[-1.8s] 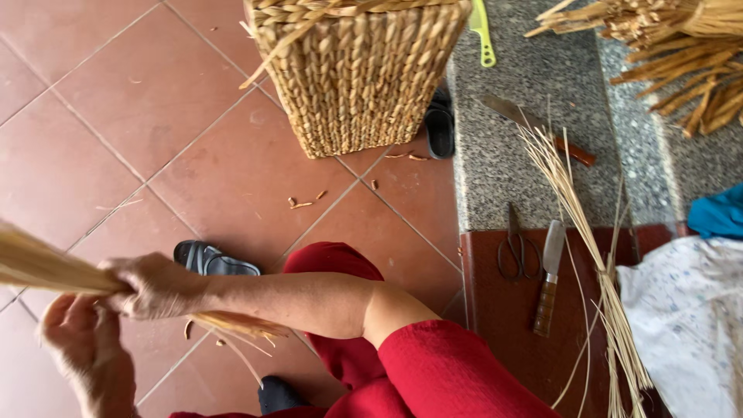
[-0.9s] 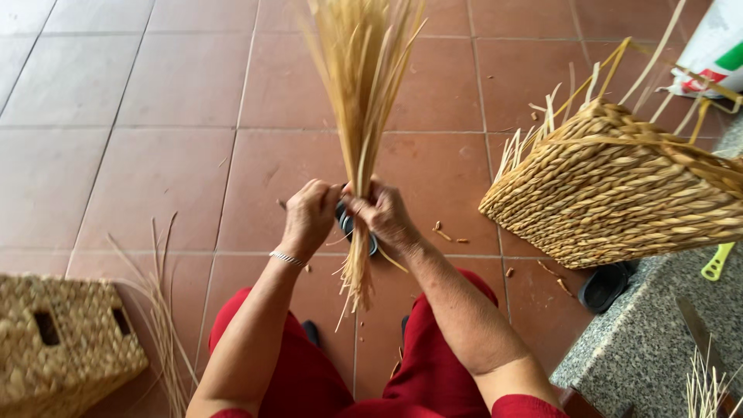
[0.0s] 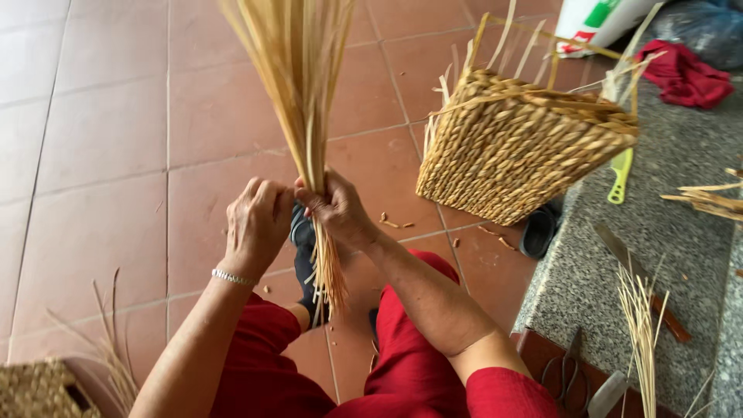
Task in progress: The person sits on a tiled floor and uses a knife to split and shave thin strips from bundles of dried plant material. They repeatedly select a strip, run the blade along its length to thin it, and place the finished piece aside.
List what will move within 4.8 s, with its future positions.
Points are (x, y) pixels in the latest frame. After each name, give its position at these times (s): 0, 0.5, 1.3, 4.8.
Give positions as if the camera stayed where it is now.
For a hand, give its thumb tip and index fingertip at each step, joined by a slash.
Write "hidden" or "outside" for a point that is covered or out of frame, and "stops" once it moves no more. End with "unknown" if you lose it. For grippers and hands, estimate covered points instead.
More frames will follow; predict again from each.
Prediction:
thick tied bundle of dried strips: (313, 189) (323, 178) (348, 207) hidden
thin tied bundle of pale strips: (644, 354) (644, 354) (644, 354) outside
left hand: (288, 187)/(283, 188) (308, 209)/(306, 204) (336, 225)/(333, 222) unknown
right hand: (300, 192)/(300, 186) (310, 184)/(310, 175) (336, 213)/(339, 202) outside

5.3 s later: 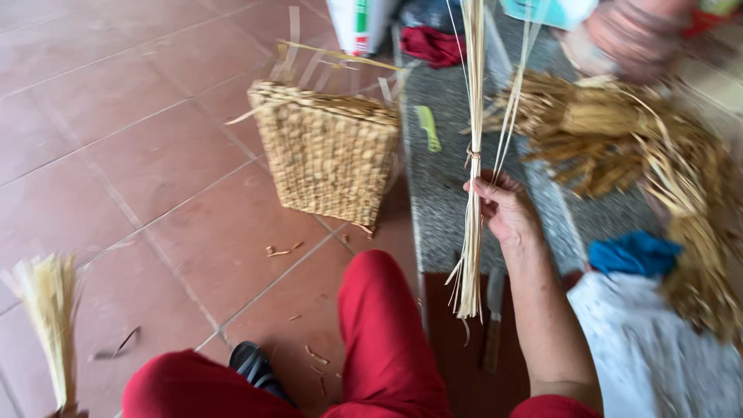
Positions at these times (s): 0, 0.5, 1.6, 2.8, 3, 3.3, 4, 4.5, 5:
thick tied bundle of dried strips: (58, 354) (84, 322) (89, 400) stops
thin tied bundle of pale strips: (474, 157) (309, 176) (199, 243) (214, 254) (203, 258) (177, 278) (179, 311) (185, 305) (185, 305)
single long pale strip: (512, 104) (330, 88) (225, 183) (201, 213) (204, 201) (259, 178) (261, 222) (175, 227) (200, 222)
square-tipped knife with wooden handle: (493, 316) (493, 316) (493, 316) (493, 316) (493, 316) (493, 316) (493, 316) (493, 316) (494, 298)
left hand: (100, 363)/(77, 367) (110, 324)/(89, 317) (204, 249)/(212, 243) (218, 246)/(222, 245) (207, 248)/(207, 244) (183, 259)/(183, 259) (233, 278)/(247, 275) (187, 292)/(190, 288) (204, 279)/(214, 271)
right hand: (478, 182)/(478, 176) (314, 199)/(318, 189) (261, 233)/(251, 229) (242, 252)/(240, 252) (251, 243)/(248, 243) (273, 226)/(274, 223) (256, 234)/(259, 231) (430, 276)/(433, 273) (489, 288)/(493, 288)

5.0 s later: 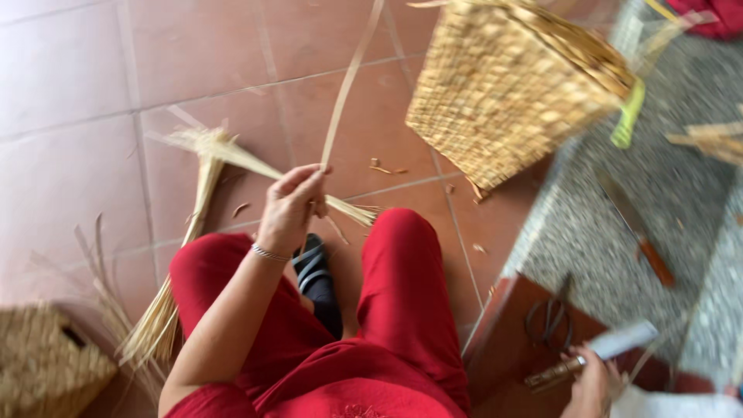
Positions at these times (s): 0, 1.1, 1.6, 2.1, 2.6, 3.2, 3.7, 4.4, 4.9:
single long pale strip: (337, 116) (276, 158) (292, 165) (297, 178) (269, 229) (257, 269) (236, 303) (45, 341) (53, 306)
square-tipped knife with wooden handle: (590, 354) (200, 295) (216, 277) (221, 245) (218, 289) (218, 254) (225, 223) (275, 172) (217, 230)
left hand: (316, 176)/(327, 173) (240, 302)/(250, 295) (237, 329)/(250, 326) (225, 351)/(237, 352) (244, 299)/(255, 296) (227, 320)/(237, 332) (212, 351)/(220, 362) (36, 340)/(43, 342) (34, 315)/(41, 317)
right hand: (584, 335)/(587, 335) (257, 277)/(252, 271) (271, 258)/(269, 251) (280, 227)/(282, 221) (260, 268)/(261, 262) (276, 238)/(277, 230) (293, 200)/(299, 195) (335, 146)/(329, 131) (321, 197)/(293, 170)

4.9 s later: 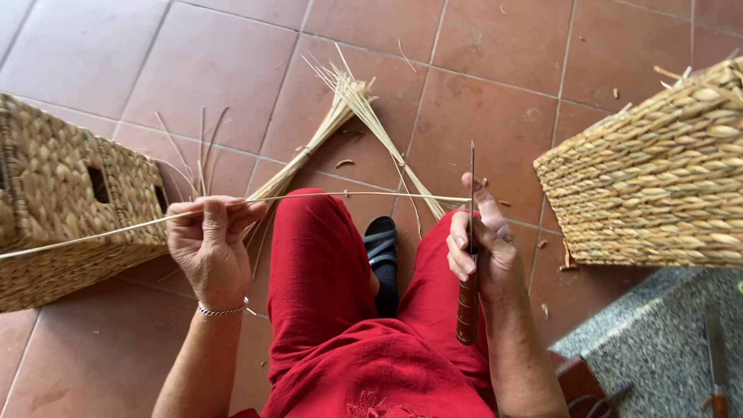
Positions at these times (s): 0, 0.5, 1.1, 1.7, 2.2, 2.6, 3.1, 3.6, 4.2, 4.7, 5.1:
single long pale strip: (232, 203) (254, 217) (328, 218) (290, 232) (283, 265) (280, 266) (287, 270) (290, 274) (286, 272) (288, 275) (282, 272)
square-tipped knife with wooden handle: (470, 244) (481, 274) (462, 279) (473, 283) (456, 292) (457, 293) (459, 297) (457, 298) stops
left hand: (208, 201)/(210, 204) (254, 210)/(264, 213) (398, 238)/(399, 222) (428, 231)/(429, 224) (419, 236)/(417, 233) (421, 237)/(422, 238) (421, 241)/(426, 246) (424, 247)/(428, 252) (434, 252)/(425, 254) stops
right hand: (486, 225)/(466, 183) (496, 256)/(491, 202) (473, 260)/(459, 218) (502, 253)/(457, 217) (481, 256)/(433, 228) (487, 256)/(435, 231) (493, 262)/(438, 237) (483, 274)/(442, 242) (486, 271)/(440, 245) stops

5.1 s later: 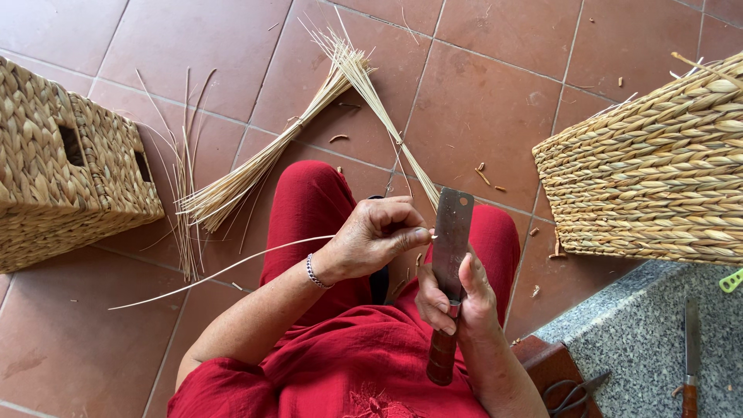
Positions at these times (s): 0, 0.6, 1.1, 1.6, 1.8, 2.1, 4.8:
single long pale strip: (269, 250) (265, 242) (257, 253) (246, 266) (263, 245) (265, 247) (484, 378)
square-tipped knife with wooden handle: (447, 287) (453, 285) (449, 286) (442, 280) (441, 280) (445, 278) (560, 364)
left hand: (429, 237)/(419, 238) (421, 234)/(409, 230) (424, 238)/(413, 234) (422, 236)/(412, 233) (413, 234)/(401, 230) (422, 237)/(404, 232) (402, 365)/(390, 360)
right hand: (477, 257)/(436, 234) (486, 257)/(435, 230) (479, 253)/(431, 236) (473, 249)/(424, 236) (471, 253)/(421, 227) (476, 247)/(423, 233) (598, 375)/(532, 352)

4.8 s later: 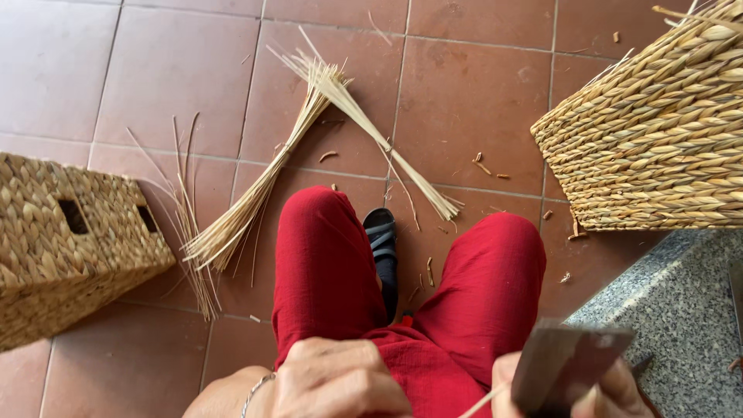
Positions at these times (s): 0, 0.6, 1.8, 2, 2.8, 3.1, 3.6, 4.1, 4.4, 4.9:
single long pale strip: (478, 404) (382, 309) (362, 257) (359, 247) (348, 192) (370, 174) (373, 160) (372, 163) (364, 171) (382, 160)
square-tipped knife with wooden handle: (563, 377) (568, 269) (451, 248) (441, 230) (457, 180) (404, 211) (417, 179) (438, 167) (445, 165) (399, 197)
left hand: (389, 400)/(378, 395) (384, 312)/(364, 306) (359, 262)/(347, 264) (349, 254)/(338, 256) (340, 199)/(336, 194) (368, 177)/(355, 178) (365, 167)/(366, 164) (368, 164)/(371, 165) stops
right hand: (607, 386)/(531, 366) (586, 258)/(519, 221) (461, 211)/(422, 214) (449, 193)/(413, 198) (477, 139)/(440, 133) (414, 171)/(381, 175) (419, 141)/(389, 151) (439, 123)/(410, 133) (444, 118)/(418, 127) (386, 162)/(371, 172)

